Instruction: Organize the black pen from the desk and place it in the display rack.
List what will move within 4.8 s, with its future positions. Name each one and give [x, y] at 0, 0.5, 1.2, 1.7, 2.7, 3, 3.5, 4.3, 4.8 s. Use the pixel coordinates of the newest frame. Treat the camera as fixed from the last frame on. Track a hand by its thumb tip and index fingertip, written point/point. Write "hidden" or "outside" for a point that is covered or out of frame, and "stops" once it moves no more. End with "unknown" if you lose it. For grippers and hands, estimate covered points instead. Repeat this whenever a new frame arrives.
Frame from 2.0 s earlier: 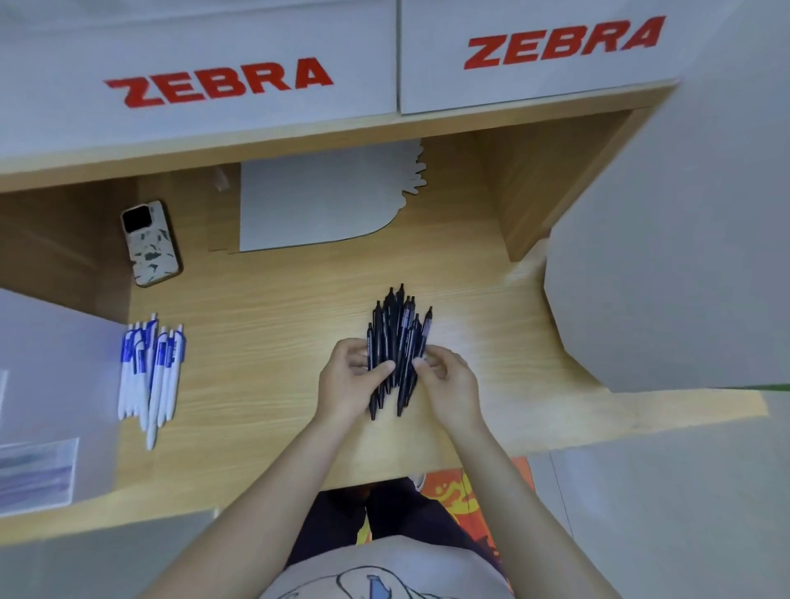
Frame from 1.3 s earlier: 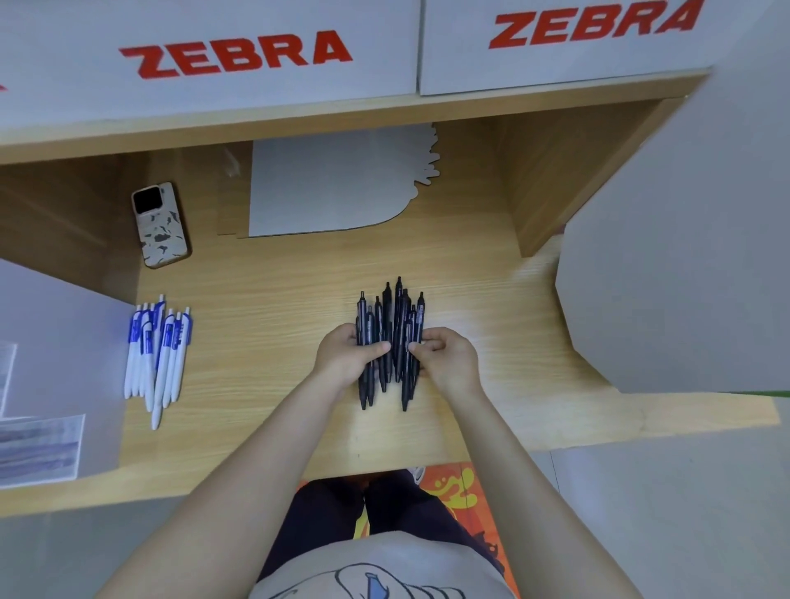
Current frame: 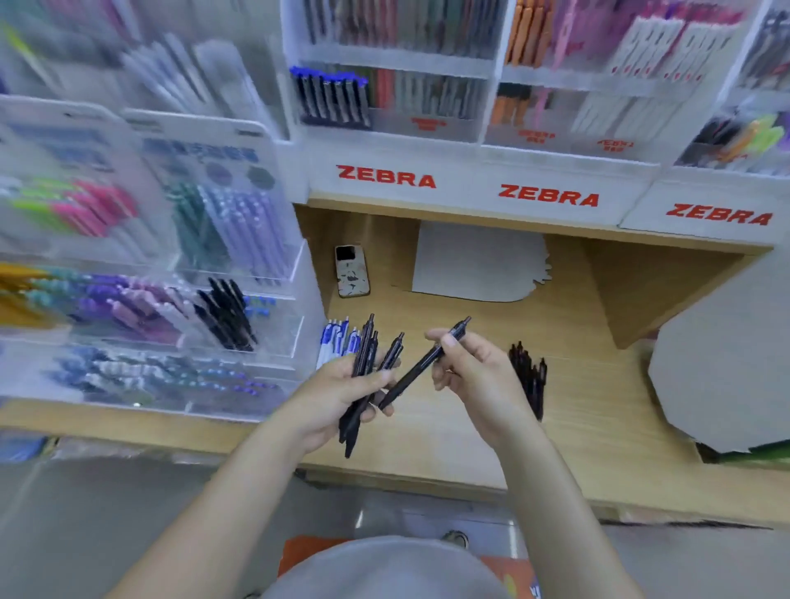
bunch of black pens: [362, 383] outside outside outside outside outside outside outside outside
black pen: [423, 363] [61, 384] outside outside outside outside stops
left hand: [392, 375]/[399, 371] [4, 410]/[13, 377] outside outside outside outside outside outside outside
right hand: [444, 338]/[426, 336] [41, 353]/[43, 341] outside outside outside outside outside outside outside

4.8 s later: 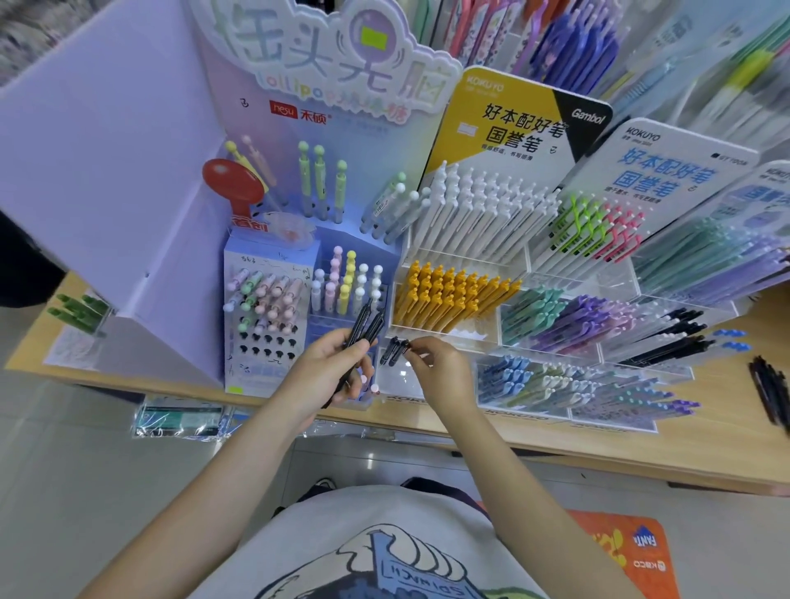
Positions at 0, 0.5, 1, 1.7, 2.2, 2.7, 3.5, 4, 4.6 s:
bunch of black pens: [355, 346] [392, 334] hidden hidden hidden hidden hidden hidden hidden
black pen: hidden [438, 336] [435, 339] [410, 352] [410, 354] hidden hidden hidden hidden
black pen: hidden hidden [384, 339] [389, 332] [404, 336] [467, 342] [422, 354] stops
left hand: [366, 344]/[375, 344] [405, 335]/[417, 332] [394, 340]/[404, 340] [394, 338]/[390, 333] [405, 344]/[401, 337] [446, 360]/[439, 325] [412, 383]/[402, 319] [406, 382]/[401, 316] [407, 378]/[401, 316]
right hand: [410, 351]/[409, 347] [476, 319]/[471, 317] [446, 333]/[443, 327] [416, 351]/[418, 347] [423, 356]/[425, 359] [489, 327]/[479, 323] [424, 350]/[425, 338] [424, 345]/[429, 342] [424, 358]/[430, 353]

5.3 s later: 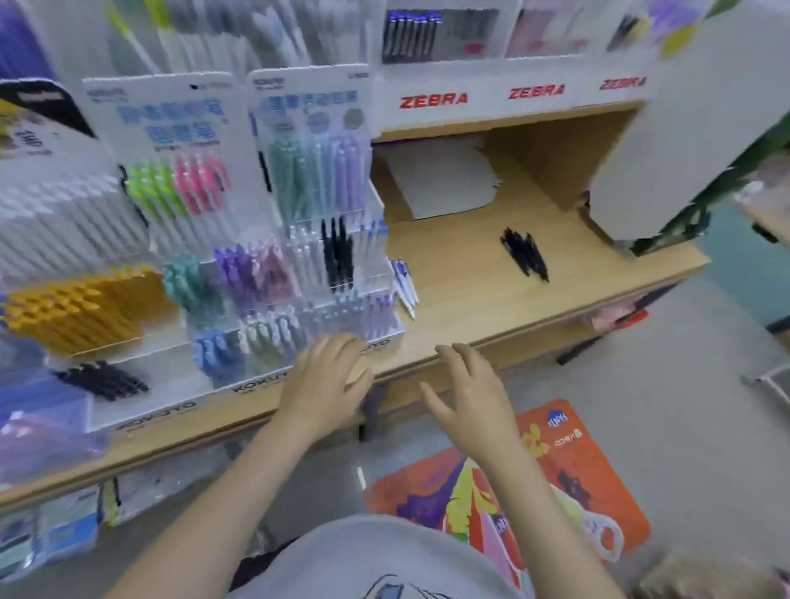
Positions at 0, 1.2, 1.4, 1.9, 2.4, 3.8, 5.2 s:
bunch of black pens: [525, 253] [531, 249] [528, 254] [522, 254] [514, 256] [326, 322] [7, 415]
left hand: [369, 373]/[360, 356] [529, 244]/[514, 240] [527, 247]/[515, 247] [524, 251]/[518, 248] [518, 244]/[515, 252] [346, 334]/[341, 325] [28, 395]/[44, 400]
right hand: [426, 382]/[441, 352] [543, 249]/[539, 250] [538, 254]/[535, 250] [533, 254]/[532, 248] [528, 253]/[522, 251] [359, 300]/[358, 306] [132, 353]/[122, 352]

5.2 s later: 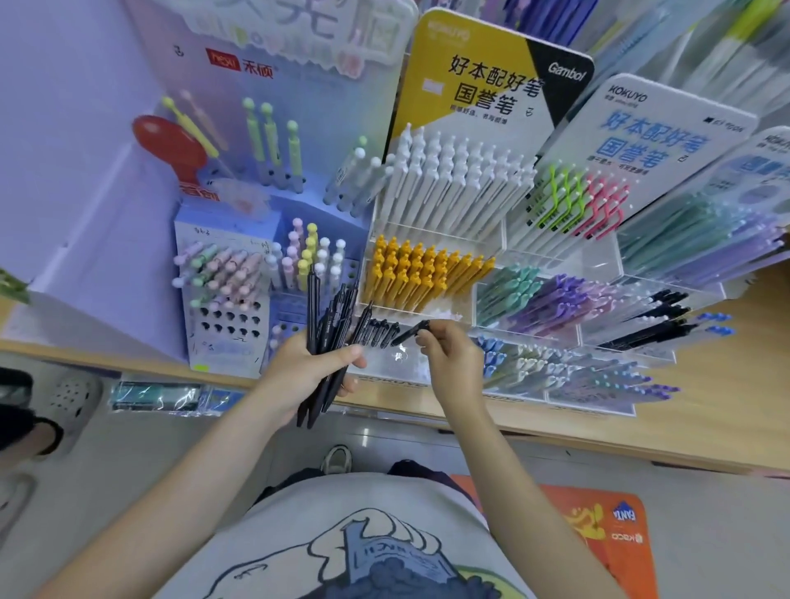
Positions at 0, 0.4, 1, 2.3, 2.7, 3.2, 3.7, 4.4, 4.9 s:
bunch of black pens: [326, 350] [328, 353] [384, 349] [349, 363] [368, 368] [315, 352] [294, 368] [299, 370] [329, 360]
black pen: hidden hidden [425, 349] [412, 338] hidden hidden hidden hidden hidden
black pen: hidden hidden hidden hidden [389, 360] [410, 331] [378, 333] [357, 343] hidden
left hand: [359, 347]/[356, 350] [361, 348]/[357, 347] [420, 352]/[408, 351] [381, 354]/[377, 365] [405, 376]/[393, 377] [348, 335]/[346, 342] [324, 346]/[329, 361] [329, 351]/[336, 355] [366, 359]/[361, 364]
right hand: [423, 333]/[419, 329] [411, 332]/[410, 327] [440, 329]/[436, 339] [421, 339]/[424, 331] [408, 323]/[407, 340] [439, 321]/[433, 307] [397, 329]/[392, 316] [364, 340]/[356, 327] [399, 326]/[389, 323]

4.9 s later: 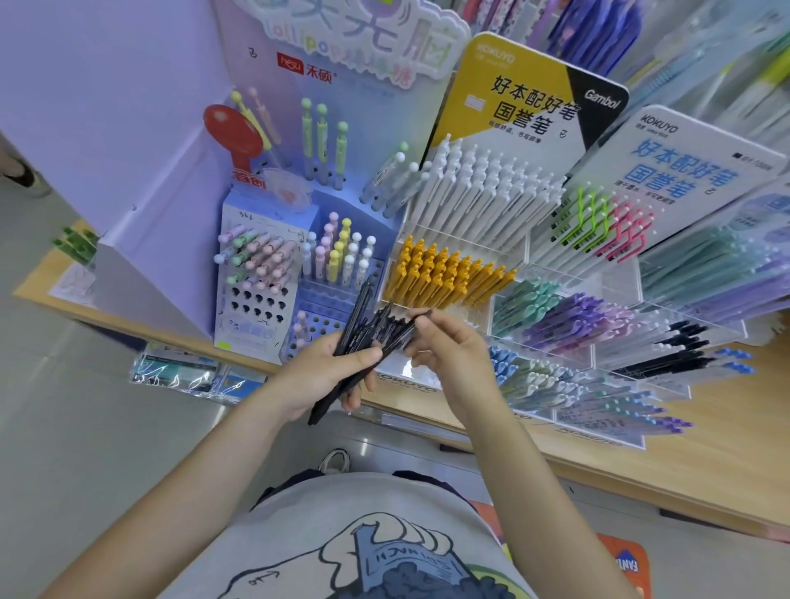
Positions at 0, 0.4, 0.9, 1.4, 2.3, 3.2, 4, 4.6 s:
bunch of black pens: [348, 346] [332, 342] [323, 348] [329, 349] [373, 354] [333, 350] [326, 357] [373, 354]
black pen: [383, 351] [422, 329] [395, 337] [382, 340] hidden hidden hidden hidden
black pen: hidden hidden hidden hidden [404, 349] [436, 329] [392, 338] hidden
left hand: [382, 349]/[377, 354] [367, 335]/[362, 344] [357, 341]/[352, 350] [364, 339]/[359, 348] [407, 355]/[397, 362] [370, 332]/[366, 350] [356, 338]/[361, 353] [407, 361]/[395, 368]
right hand: [418, 322]/[408, 318] [439, 320]/[444, 316] [398, 331]/[412, 334] [385, 338]/[389, 333] [419, 330]/[412, 347] [477, 313]/[471, 305] [405, 332]/[401, 326] [409, 340]/[405, 351]

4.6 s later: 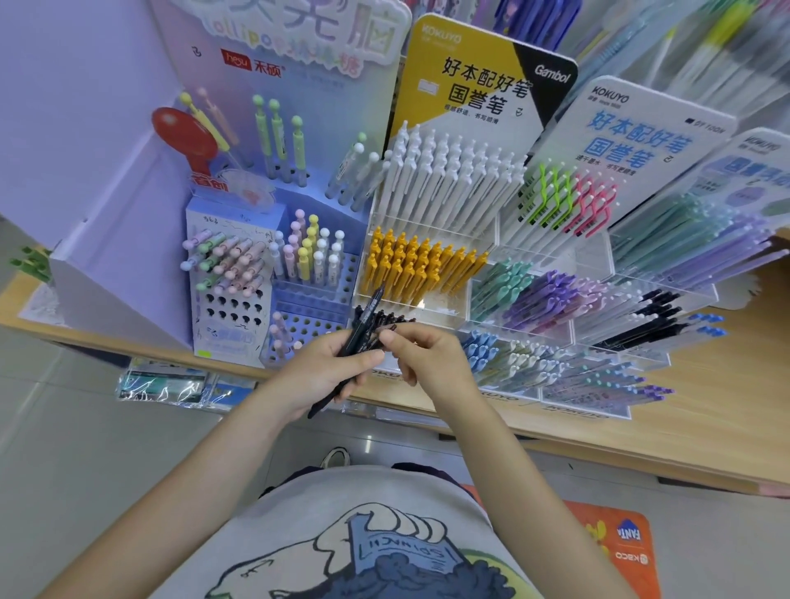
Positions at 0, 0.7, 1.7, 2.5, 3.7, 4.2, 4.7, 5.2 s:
bunch of black pens: [349, 348] [334, 340] [330, 337] hidden hidden hidden hidden hidden
black pen: [368, 351] [427, 324] [382, 335] hidden hidden hidden hidden hidden
black pen: hidden hidden hidden [436, 330] [394, 336] hidden hidden hidden
black pen: hidden hidden hidden [350, 313] [366, 316] [439, 323] [422, 335] [425, 337]
left hand: [384, 352]/[373, 360] [364, 325]/[368, 333] [352, 328]/[366, 337] [364, 320]/[371, 327] [362, 320]/[376, 328] [408, 333]/[406, 318] [378, 352]/[369, 301] [371, 350]/[363, 293]
right hand: [384, 331]/[381, 342] [460, 314]/[445, 308] [393, 328]/[384, 322] [472, 325]/[462, 315] [402, 331]/[398, 324] [459, 307]/[449, 318] [442, 329]/[429, 323] [446, 328]/[430, 325]

